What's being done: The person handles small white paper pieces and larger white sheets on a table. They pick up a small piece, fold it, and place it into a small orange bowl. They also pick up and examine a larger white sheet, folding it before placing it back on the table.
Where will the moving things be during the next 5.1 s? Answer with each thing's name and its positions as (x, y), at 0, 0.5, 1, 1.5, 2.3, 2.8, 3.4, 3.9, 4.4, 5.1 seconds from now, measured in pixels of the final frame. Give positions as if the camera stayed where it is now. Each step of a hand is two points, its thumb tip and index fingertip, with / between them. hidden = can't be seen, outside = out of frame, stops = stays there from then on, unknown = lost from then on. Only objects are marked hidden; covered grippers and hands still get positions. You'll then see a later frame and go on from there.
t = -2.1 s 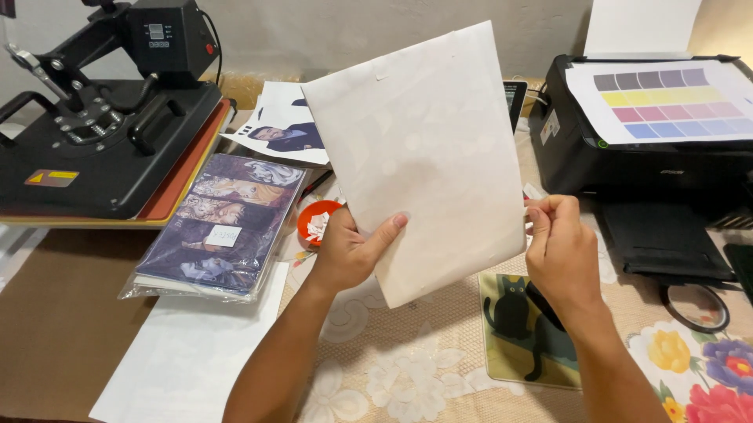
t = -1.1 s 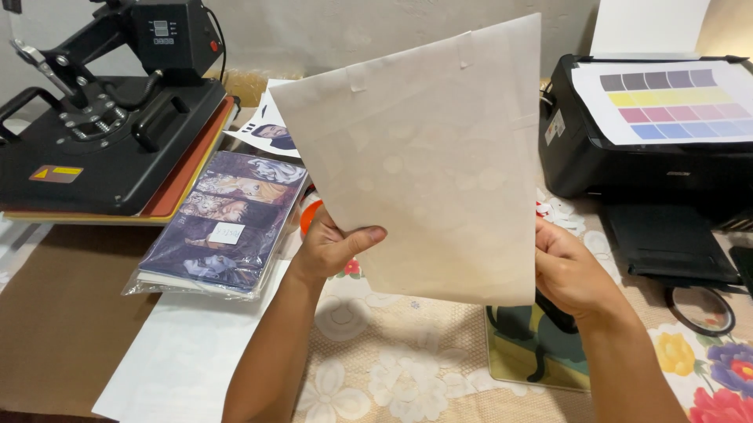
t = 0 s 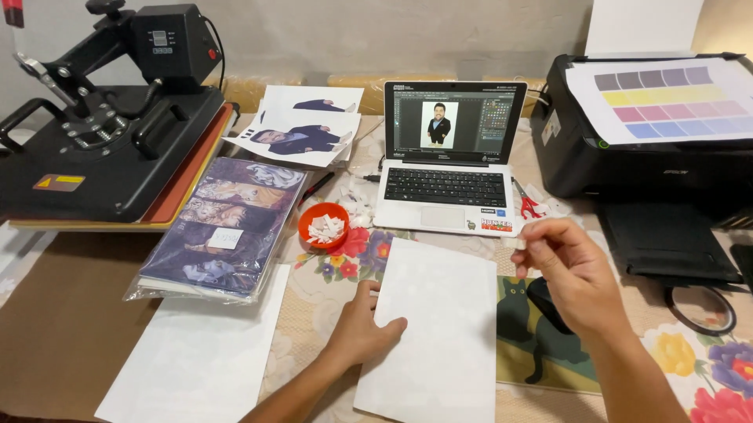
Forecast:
small white paper strip: (520, 243) (474, 305) (473, 311) (473, 309) (471, 310) (465, 318) (473, 305) (481, 301) stops
small white paper strip: hidden hidden hidden hidden hidden (410, 215) (439, 264) hidden hidden hidden
left hand: (402, 322)/(385, 294) (356, 231)/(355, 229) (353, 211)/(369, 212) (356, 197)/(362, 198) (354, 202)/(358, 213) (398, 217)/(401, 217) (421, 263)/(427, 266) (345, 198)/(354, 200) (357, 211)/(363, 210) (352, 213)/(352, 222)
right hand: (536, 244)/(528, 238) (488, 300)/(477, 299) (486, 304)/(471, 304) (482, 309)/(474, 301) (476, 313)/(472, 313) (466, 323)/(472, 329) (460, 303)/(474, 316) (471, 307)/(485, 299) (483, 310)/(487, 309) (484, 313)/(490, 313)

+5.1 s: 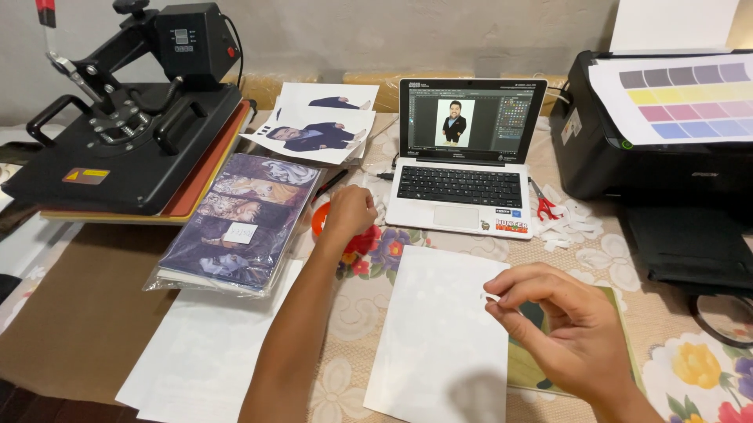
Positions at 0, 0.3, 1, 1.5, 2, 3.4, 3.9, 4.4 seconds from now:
small white paper strip: (489, 296) (490, 289) (489, 274) (491, 275) (494, 278) (496, 284) stops
small white paper strip: hidden (420, 218) (469, 270) (473, 269) (473, 265) (475, 273) (475, 269) (492, 277)
left hand: (366, 209)/(366, 217) (418, 227)/(415, 226) (460, 278)/(474, 265) (462, 269)/(474, 265) (468, 276)/(467, 258) (474, 288)/(469, 278) (474, 293)/(470, 282) (477, 305)/(470, 280)
right hand: (495, 311)/(502, 312) (483, 297)/(491, 281) (481, 284)/(499, 264) (477, 287)/(500, 266) (482, 286)/(514, 270) (486, 288)/(524, 263) (484, 294)/(520, 265) (482, 302)/(506, 260)

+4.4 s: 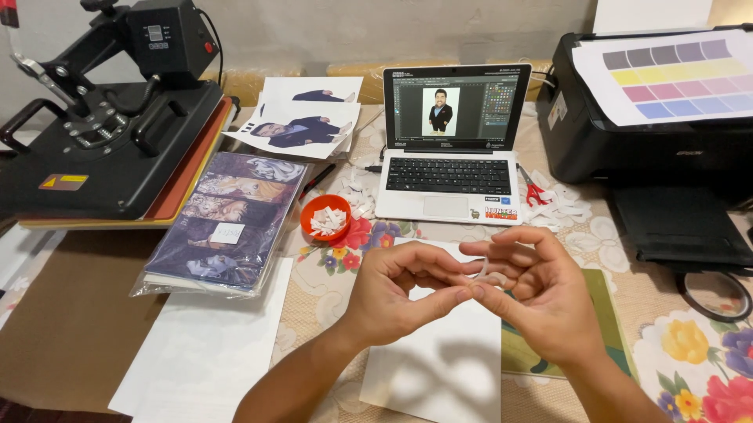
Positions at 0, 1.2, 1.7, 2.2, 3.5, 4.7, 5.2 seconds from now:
small white paper strip: (488, 277) (475, 275) (475, 276) (480, 281) (466, 282) (473, 277) (470, 275)
left hand: (468, 296)/(460, 271) (456, 276)/(452, 250) (458, 276)/(462, 252) (458, 276)/(456, 251) (475, 288)/(458, 291) (456, 289)/(453, 284) (453, 276)/(449, 285)
right hand: (474, 293)/(496, 249) (488, 283)/(494, 233) (494, 266)/(496, 245) (511, 311)/(490, 238) (482, 278)/(504, 247) (497, 274)/(525, 243) (493, 278)/(518, 257)

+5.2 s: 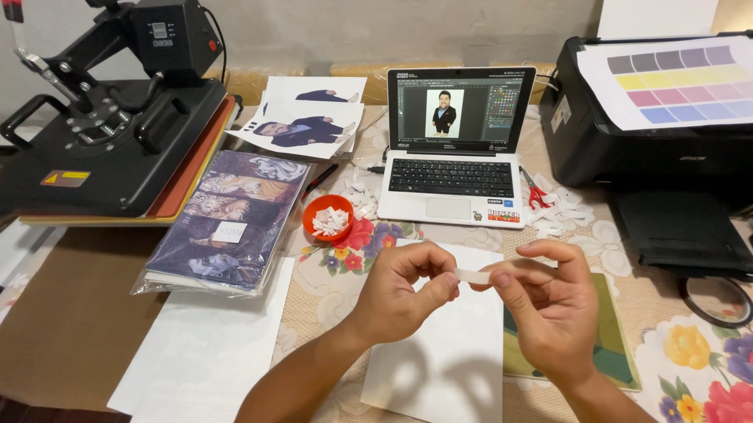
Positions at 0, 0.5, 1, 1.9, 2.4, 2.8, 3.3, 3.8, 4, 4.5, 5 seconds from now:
left hand: (456, 277)/(452, 285) (328, 209)/(323, 220) (320, 224)/(326, 229) (425, 273)/(420, 244) (424, 261)/(429, 234) (423, 261)/(428, 231) (426, 256)/(432, 229) stops
right hand: (496, 279)/(521, 258) (484, 266)/(491, 247) (493, 287)/(504, 265) (445, 264)/(442, 240) (436, 258)/(439, 244) (435, 252)/(435, 245) (438, 248)/(436, 242) stops

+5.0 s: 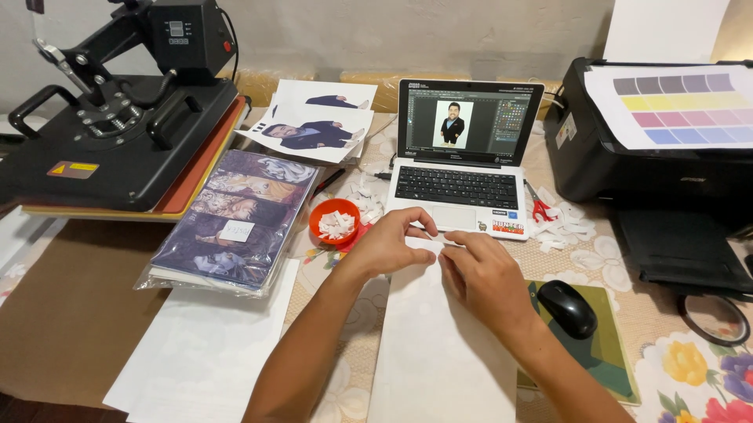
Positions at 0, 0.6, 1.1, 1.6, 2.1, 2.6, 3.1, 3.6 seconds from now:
left hand: (431, 260)/(437, 235) (437, 267)/(444, 242) stops
right hand: (448, 258)/(445, 253) (456, 250)/(456, 254) (455, 261)/(456, 262) (468, 259)/(465, 262) (459, 265)/(465, 263) (464, 263)/(465, 266) (474, 262)/(476, 264) (470, 256)/(468, 258)

